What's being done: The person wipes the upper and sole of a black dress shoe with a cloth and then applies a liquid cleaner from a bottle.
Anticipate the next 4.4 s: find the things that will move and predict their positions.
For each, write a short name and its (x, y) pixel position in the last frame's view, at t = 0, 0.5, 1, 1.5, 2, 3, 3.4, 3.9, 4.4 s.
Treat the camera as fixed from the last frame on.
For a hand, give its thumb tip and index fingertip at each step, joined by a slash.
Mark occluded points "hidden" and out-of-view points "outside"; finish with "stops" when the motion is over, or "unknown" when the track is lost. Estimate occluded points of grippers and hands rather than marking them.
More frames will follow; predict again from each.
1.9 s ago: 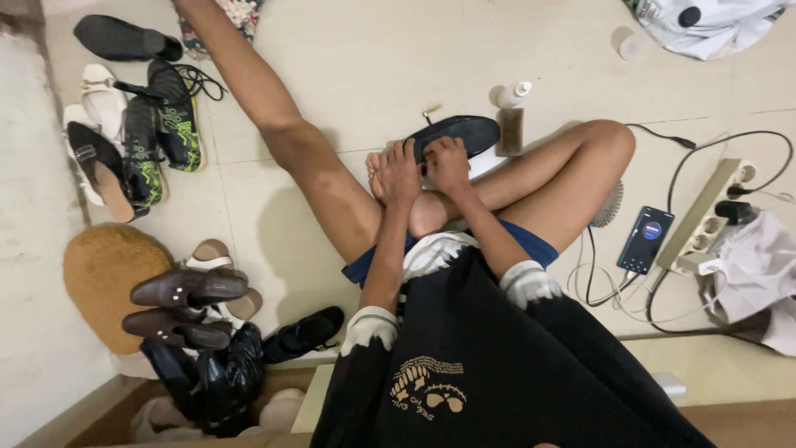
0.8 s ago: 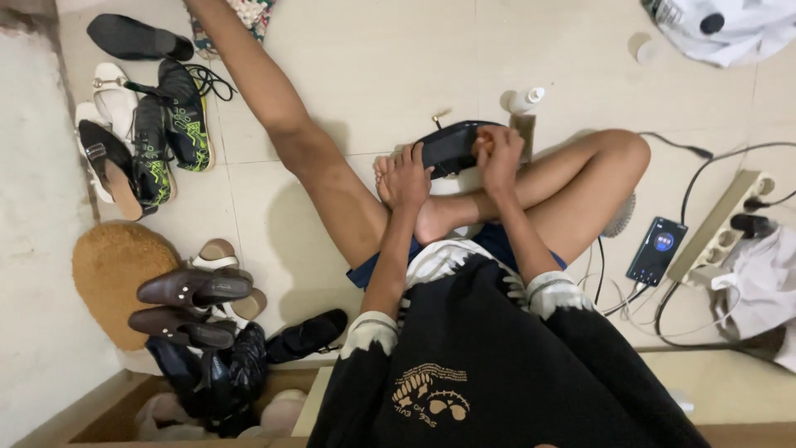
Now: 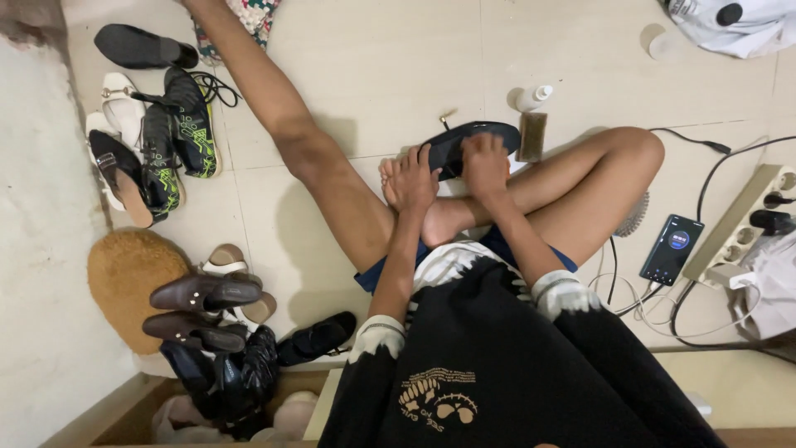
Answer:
black dress shoe with gold buckle: (469, 147) (467, 151) (471, 165) (469, 167) (441, 154) (361, 174) (361, 172) (372, 171) (387, 158)
orange cloth: (493, 165) (495, 175) (496, 203) (501, 202) (511, 185) (426, 100) (465, 107) (420, 99) (465, 71)
left hand: (438, 170)/(426, 145) (442, 174)/(426, 147) (454, 187)/(438, 164) (459, 195)/(433, 167) (440, 193)/(406, 178) (363, 216)/(342, 209) (362, 215)/(341, 208) (372, 213)/(351, 206) (387, 197)/(363, 190)
right hand: (465, 154)/(464, 145) (456, 169)/(458, 161) (499, 184)/(500, 176) (513, 174)/(506, 172) (533, 171)/(517, 168) (428, 127)/(423, 111) (471, 145)/(467, 123) (422, 130)/(415, 106) (467, 92)/(460, 67)

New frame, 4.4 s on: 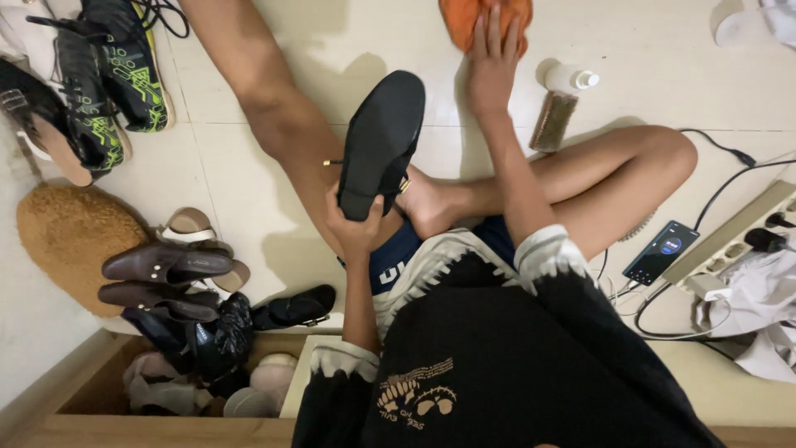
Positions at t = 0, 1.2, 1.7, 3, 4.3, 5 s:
black dress shoe with gold buckle: (379, 144) (459, 105) stops
orange cloth: (485, 20) (494, 141) (484, 80) (453, 108) (462, 95) (483, 70)
left hand: (376, 195)/(348, 180) (437, 136)/(415, 98) stops
right hand: (483, 47)/(481, 14) (500, 132)/(503, 115) (483, 105)/(483, 89) (451, 113)/(450, 86) (458, 113)/(464, 83) (477, 73)/(490, 55)

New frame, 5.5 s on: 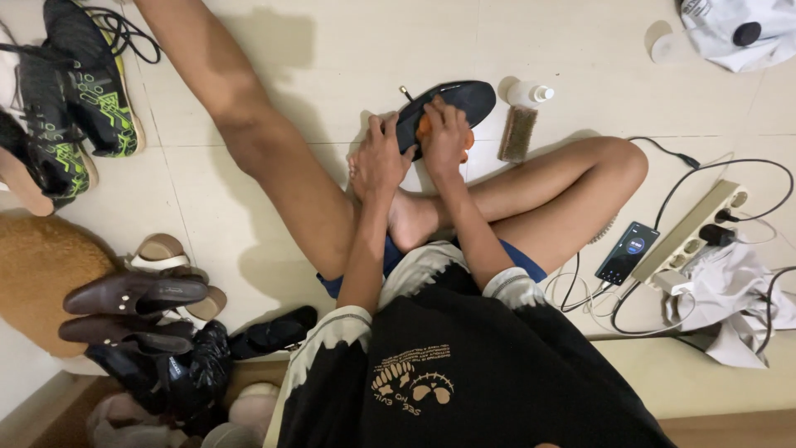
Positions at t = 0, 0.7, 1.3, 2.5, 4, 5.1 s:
orange cloth: (442, 132) (469, 108) (465, 106) (475, 72) stops
right hand: (441, 125)/(427, 103) (484, 96)/(479, 73) (445, 100)/(450, 83) (457, 94)/(469, 67) (464, 114)/(462, 79) (468, 111)/(468, 82)

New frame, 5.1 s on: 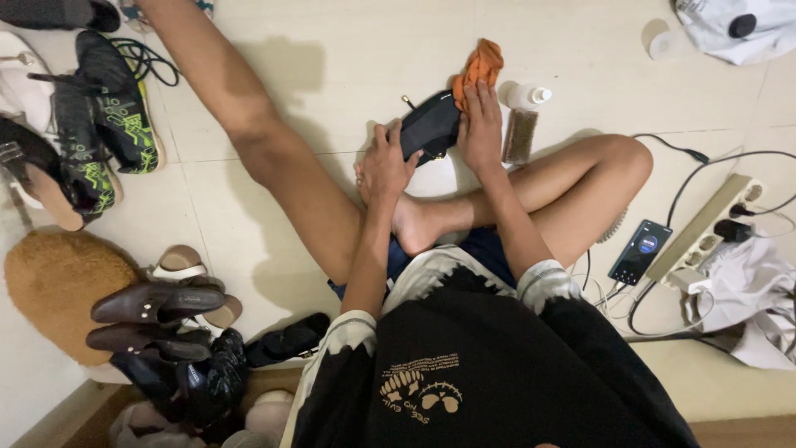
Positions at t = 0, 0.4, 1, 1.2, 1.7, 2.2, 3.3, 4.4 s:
orange cloth: (478, 76) (478, 73) (449, 96) (444, 101) (473, 97) (484, 91) (434, 103) (460, 122)
right hand: (469, 115)/(467, 86) (471, 108)/(469, 80) (438, 136)/(433, 103) (433, 141)/(426, 111) (492, 116)/(494, 89) (472, 126)/(475, 100) (423, 131)/(414, 99) (451, 118)/(444, 94)

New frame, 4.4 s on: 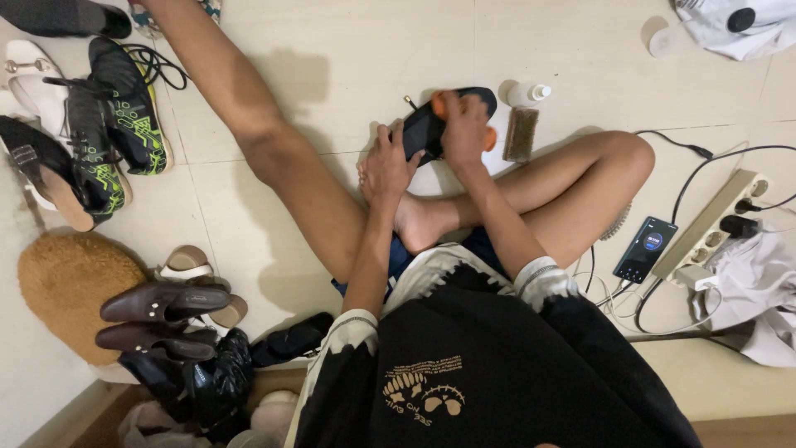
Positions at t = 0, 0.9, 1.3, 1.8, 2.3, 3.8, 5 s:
orange cloth: (461, 119) (450, 126) (486, 113) (469, 121) (452, 135) (471, 142) (485, 129)
right hand: (452, 116)/(445, 93) (439, 122)/(433, 116) (477, 107)/(475, 84) (458, 121)/(450, 100) (435, 142)/(429, 124) (459, 146)/(455, 129) (480, 138)/(484, 121)

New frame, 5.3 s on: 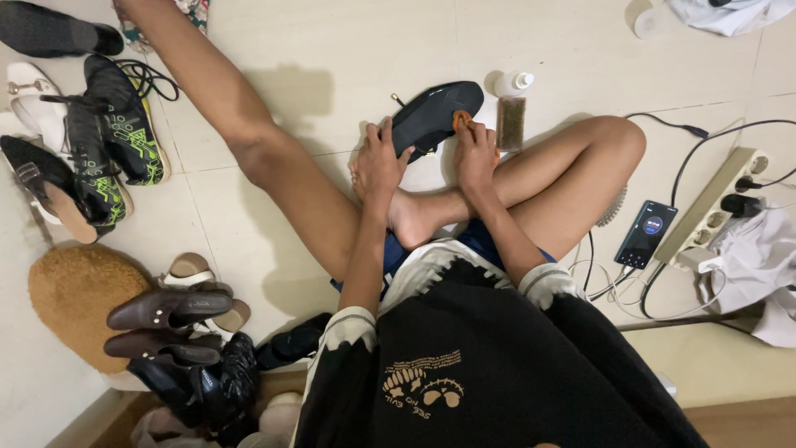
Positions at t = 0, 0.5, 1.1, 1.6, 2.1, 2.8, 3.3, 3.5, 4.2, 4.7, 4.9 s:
orange cloth: (471, 132) (457, 140) (455, 137) (454, 125) (448, 113) (453, 136) (450, 126) (455, 140) (458, 159) (461, 165) (463, 177)
right hand: (462, 137)/(458, 121) (442, 144)/(435, 132) (442, 137)/(435, 130) (434, 120)/(432, 115) (426, 104)/(424, 99) (434, 135)/(436, 126) (430, 127)/(424, 110) (436, 142)/(432, 125) (443, 164)/(445, 144) (439, 185)/(456, 151) (449, 189)/(456, 162)

